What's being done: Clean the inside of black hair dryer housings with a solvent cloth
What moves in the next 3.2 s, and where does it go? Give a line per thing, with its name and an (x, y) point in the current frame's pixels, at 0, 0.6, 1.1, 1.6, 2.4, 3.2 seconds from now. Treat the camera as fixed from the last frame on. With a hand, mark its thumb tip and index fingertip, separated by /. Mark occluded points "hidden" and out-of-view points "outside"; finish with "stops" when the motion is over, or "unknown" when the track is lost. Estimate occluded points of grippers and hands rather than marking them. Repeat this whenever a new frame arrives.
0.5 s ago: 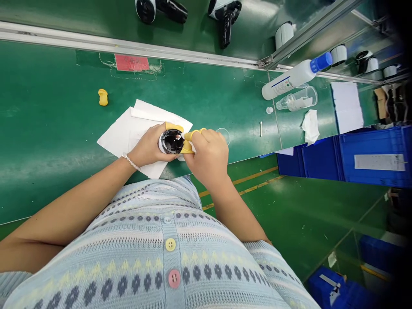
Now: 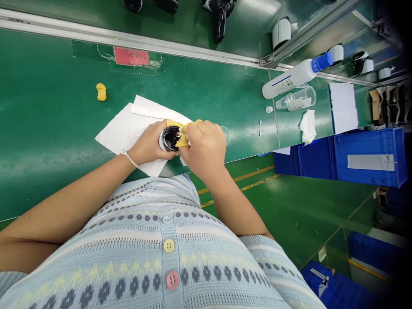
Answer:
small white cleaning cloth: (183, 134) (193, 145) (188, 149) (194, 153) (192, 145) (179, 146)
right hand: (191, 139)/(187, 142) (193, 140)/(191, 143) (197, 153)/(194, 159) (189, 152)/(196, 154) (183, 146)/(182, 148) (172, 146)/(173, 147)

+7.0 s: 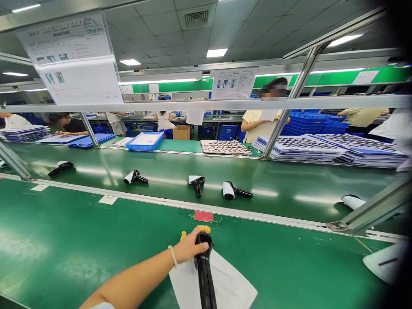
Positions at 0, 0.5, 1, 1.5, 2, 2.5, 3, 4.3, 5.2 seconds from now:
black and white hair dryer housing: (204, 251) (214, 280) (228, 284) (220, 279) (220, 280) (223, 284) (220, 282) (221, 286) (223, 286)
small white cleaning cloth: hidden hidden outside outside outside outside (231, 291) (226, 283) (231, 284)
left hand: (210, 246)/(209, 232) (223, 295)/(215, 258) (236, 300)/(222, 265) (228, 294)/(219, 271) (230, 296)/(225, 273) (231, 302)/(225, 275) (229, 302)/(226, 277) (228, 301)/(225, 279) (229, 304)/(223, 281)

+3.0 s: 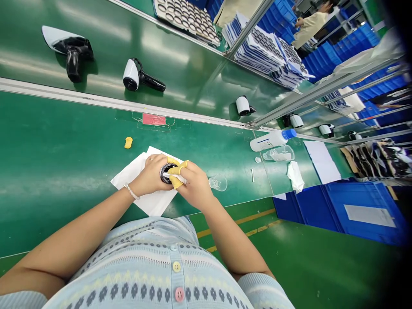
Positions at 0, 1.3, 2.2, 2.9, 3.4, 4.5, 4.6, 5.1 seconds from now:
small white cleaning cloth: (178, 178) (175, 175) (180, 174) (185, 174) (191, 176) (183, 176) (186, 179) (188, 183)
right hand: (173, 176)/(170, 176) (174, 172)/(173, 175) (177, 171)/(178, 177) (182, 169)/(182, 176) (189, 172)/(189, 180) (184, 173)/(183, 179) (185, 174)/(185, 181) (188, 182)/(188, 186)

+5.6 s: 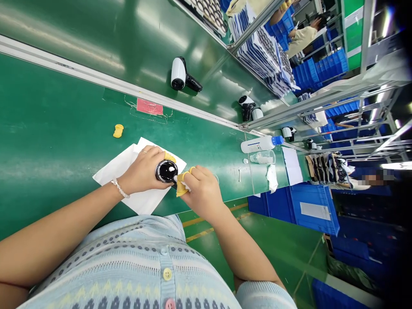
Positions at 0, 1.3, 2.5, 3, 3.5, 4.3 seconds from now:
small white cleaning cloth: (183, 184) (172, 179) (172, 176) (173, 173) (174, 171) (178, 172)
right hand: (183, 180)/(184, 189) (165, 177)/(169, 182) (168, 177)/(170, 183) (168, 170)/(167, 174) (173, 168)/(171, 173) (174, 168)/(172, 171)

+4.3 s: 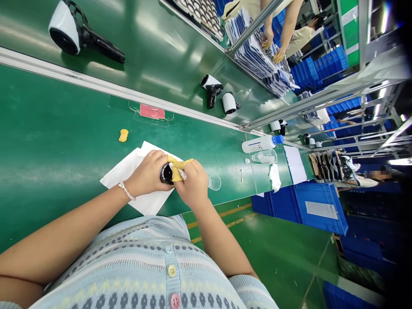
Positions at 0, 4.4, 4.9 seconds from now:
black and white hair dryer housing: hidden (173, 104) (177, 168)
small white cleaning cloth: (182, 173) (189, 194) (198, 205)
left hand: (170, 181)/(170, 169) (177, 108)/(179, 94) (178, 176)/(173, 152)
right hand: (178, 169)/(175, 172) (188, 195)/(184, 191) (196, 200)/(191, 198)

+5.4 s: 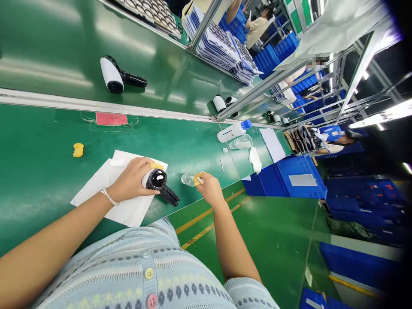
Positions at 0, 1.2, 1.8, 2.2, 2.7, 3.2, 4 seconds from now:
small white cleaning cloth: (198, 180) (165, 185) (164, 182) (161, 182) (163, 183) (160, 183) (159, 186)
right hand: (197, 181)/(196, 180) (156, 183)/(155, 181) (157, 183)/(159, 187) (159, 187)/(156, 190) (156, 185)/(155, 186) (157, 178)/(158, 185) (154, 185)/(156, 189)

